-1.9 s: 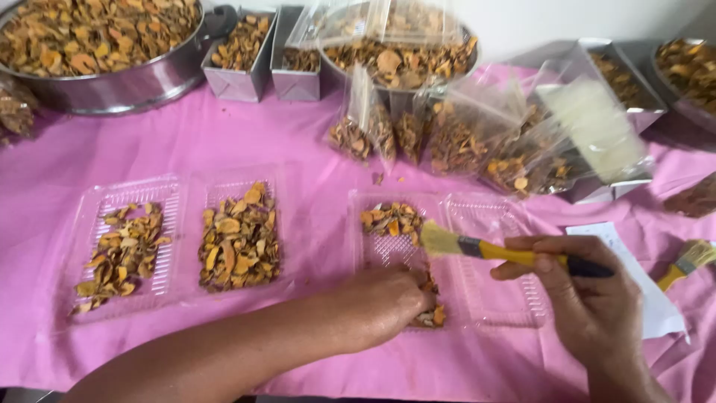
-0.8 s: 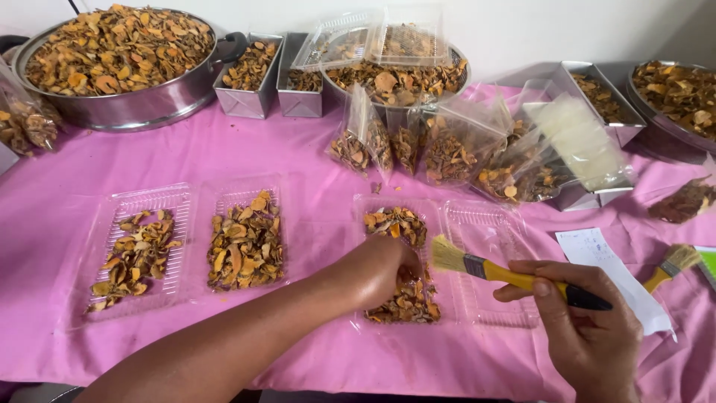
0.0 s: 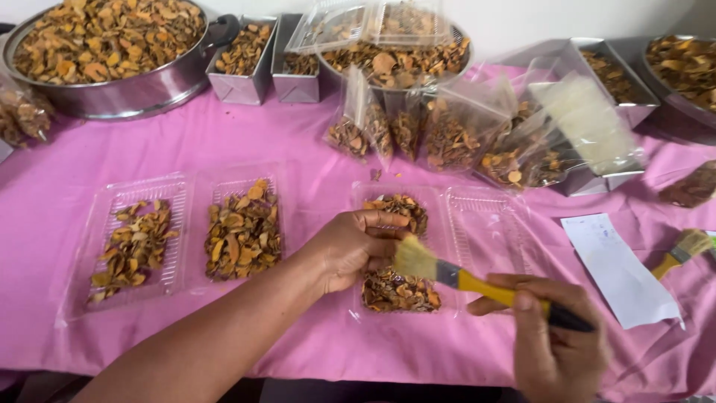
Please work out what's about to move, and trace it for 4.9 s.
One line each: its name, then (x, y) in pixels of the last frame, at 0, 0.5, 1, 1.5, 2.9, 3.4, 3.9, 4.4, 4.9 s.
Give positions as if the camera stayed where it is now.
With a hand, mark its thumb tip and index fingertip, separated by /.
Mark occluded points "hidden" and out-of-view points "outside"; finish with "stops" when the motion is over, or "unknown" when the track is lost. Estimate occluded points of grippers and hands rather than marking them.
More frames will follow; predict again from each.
yellow paintbrush with black-tipped handle: (487, 289) (541, 264) (552, 273) (525, 277) (481, 257) (481, 257) (481, 257) (483, 250) (451, 294)
left hand: (403, 250)/(407, 224) (396, 216)/(402, 200) (394, 214)/(416, 201) (359, 296)/(365, 304) (396, 240)/(406, 226) (380, 222)/(391, 208) (379, 229)/(392, 211) (395, 235)/(401, 222) (396, 241)/(401, 223)
right hand: (522, 294)/(514, 289) (596, 265)/(587, 277) (615, 283)/(582, 277) (587, 285)/(567, 288) (561, 294)/(539, 270) unknown

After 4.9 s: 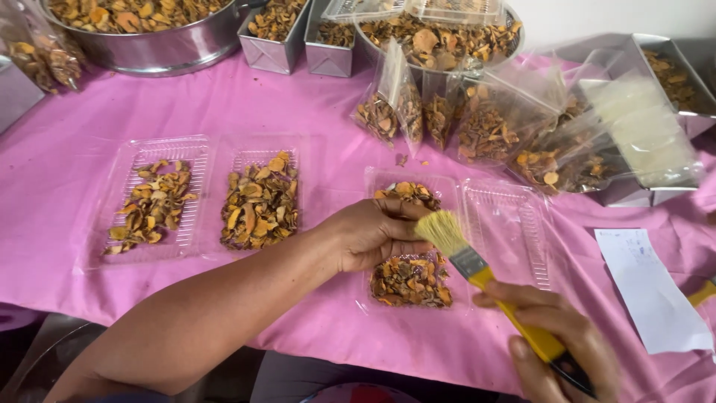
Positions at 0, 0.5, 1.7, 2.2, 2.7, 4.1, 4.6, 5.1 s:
yellow paintbrush with black-tipped handle: (498, 297) (570, 257) (542, 291) (510, 317) (526, 325) hidden hidden (319, 349)
left hand: (423, 230)/(430, 212) (433, 199)/(437, 188) (389, 280)/(398, 291) (421, 267)/(433, 255) (423, 256)/(427, 239) (410, 204)/(425, 202) (411, 243)/(429, 232) (403, 253)/(430, 252)
right hand: (514, 341)/(512, 320) (589, 278)/(588, 264) (579, 313)/(582, 306) (557, 339)/(551, 315) (568, 325)/(548, 327) unknown

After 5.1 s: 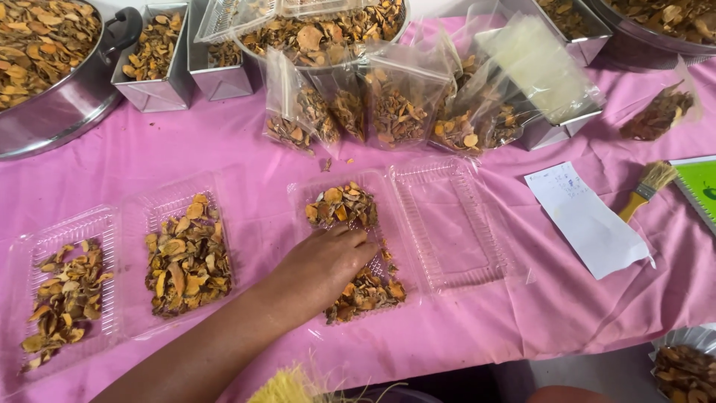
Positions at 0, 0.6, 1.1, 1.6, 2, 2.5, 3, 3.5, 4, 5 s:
yellow paintbrush with black-tipped handle: (288, 390) (488, 276) (467, 265) (464, 263) (465, 262) (459, 262) (462, 263) (484, 278) (475, 312) (473, 301)
left hand: (348, 264)/(375, 254) (354, 278)/(377, 273) (345, 300)/(345, 317) (334, 312)/(334, 310) (328, 298)/(332, 312) (328, 307)/(333, 308) (330, 319)/(336, 312) (337, 307)/(337, 309) (374, 291)/(379, 278) (367, 275)/(370, 259)
right hand: (622, 372)/(603, 328) (493, 285)/(477, 261) (467, 268)/(455, 251) (467, 271)/(453, 255) (467, 273)/(454, 256) (462, 272)/(450, 260) (463, 269)/(452, 259) (488, 288)/(473, 272) (538, 357)/(502, 323) (504, 298)/(486, 294)

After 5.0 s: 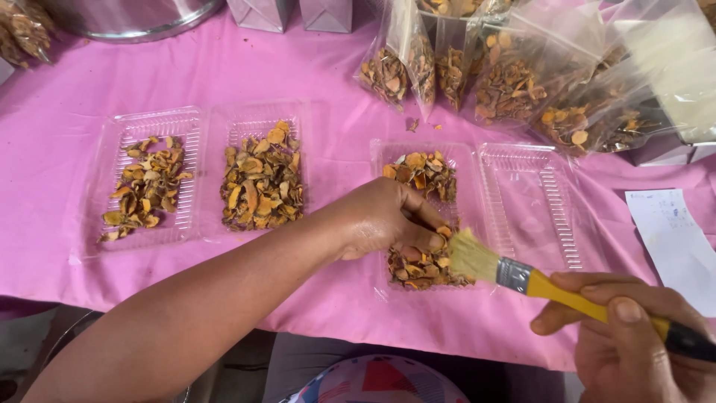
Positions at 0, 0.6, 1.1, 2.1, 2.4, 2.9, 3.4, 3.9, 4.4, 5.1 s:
yellow paintbrush with black-tipped handle: (576, 301) (612, 278) (596, 281) (604, 281) (611, 288) (603, 287) (600, 288) (603, 286) (603, 286) (553, 266)
clear plastic clamshell container with two piles of dried slices: (479, 216) (479, 216) (479, 216) (479, 216) (479, 216) (479, 216) (479, 216) (479, 216) (493, 228) (491, 243)
left hand: (441, 246)/(445, 232) (449, 237)/(455, 221) (450, 219)/(459, 203) (433, 153)/(447, 167) (436, 157)/(445, 171) (438, 197)/(440, 203) (437, 236)/(434, 245) (429, 241)/(443, 244) (443, 269)/(460, 269) (459, 303)/(469, 314)
right hand: (621, 307)/(593, 297) (675, 291)/(632, 292) (644, 284)/(610, 279) (665, 294)/(630, 287) (672, 303)/(636, 293) (662, 303)/(629, 293) (662, 305)/(628, 295) (665, 304)/(631, 297) (668, 303)/(632, 296) (569, 282)/(560, 267)

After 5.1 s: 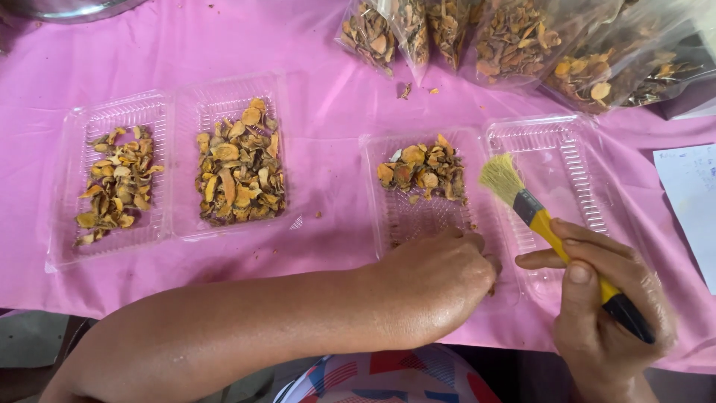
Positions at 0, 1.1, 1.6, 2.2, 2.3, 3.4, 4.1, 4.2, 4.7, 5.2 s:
yellow paintbrush with black-tipped handle: (563, 244) (542, 226) (627, 253) (587, 264) (560, 261) (574, 274) (616, 262) (604, 239) (620, 221) (628, 227)
clear plastic clamshell container with two piles of dried slices: (492, 219) (476, 194) stops
left hand: (459, 285)/(470, 296) (412, 249)/(420, 257) (443, 234)/(452, 214) (433, 224)/(441, 201) (430, 226)/(439, 208) (428, 182)/(427, 165) (426, 229)/(435, 210) (428, 239)/(438, 217) (444, 150)/(450, 136) (415, 146)/(425, 162)
right hand: (582, 263)/(572, 244) (552, 248)/(538, 231) outside/(678, 277) (631, 280)/(596, 268) (609, 275)/(578, 266) (628, 301)/(589, 274) (687, 275)/(638, 263) (672, 248)/(624, 247) (673, 227)/(639, 228) (678, 236)/(638, 242)

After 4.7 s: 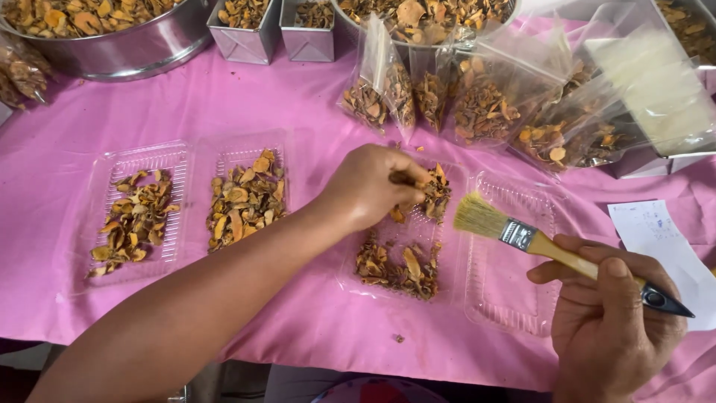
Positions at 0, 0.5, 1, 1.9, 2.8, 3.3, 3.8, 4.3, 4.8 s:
yellow paintbrush with black-tipped handle: (568, 259) (575, 264) (559, 287) (439, 254) (482, 263) (445, 278) (505, 269) (568, 246) (519, 238)
left hand: (425, 197)/(430, 186) (402, 193)/(410, 207) (415, 211)/(420, 219) (377, 314)/(402, 284) (344, 257)/(367, 246) (366, 260)/(375, 205) (360, 255)/(388, 217) (379, 250)/(416, 237) (426, 258)/(439, 258)
right hand: (608, 263)/(583, 264) (613, 270)/(585, 276) (582, 290)/(563, 279) (448, 269)/(427, 253) (483, 276)/(466, 267) (451, 283)/(426, 265) (509, 276)/(488, 262) (583, 239)/(566, 242) (525, 246)/(514, 236)

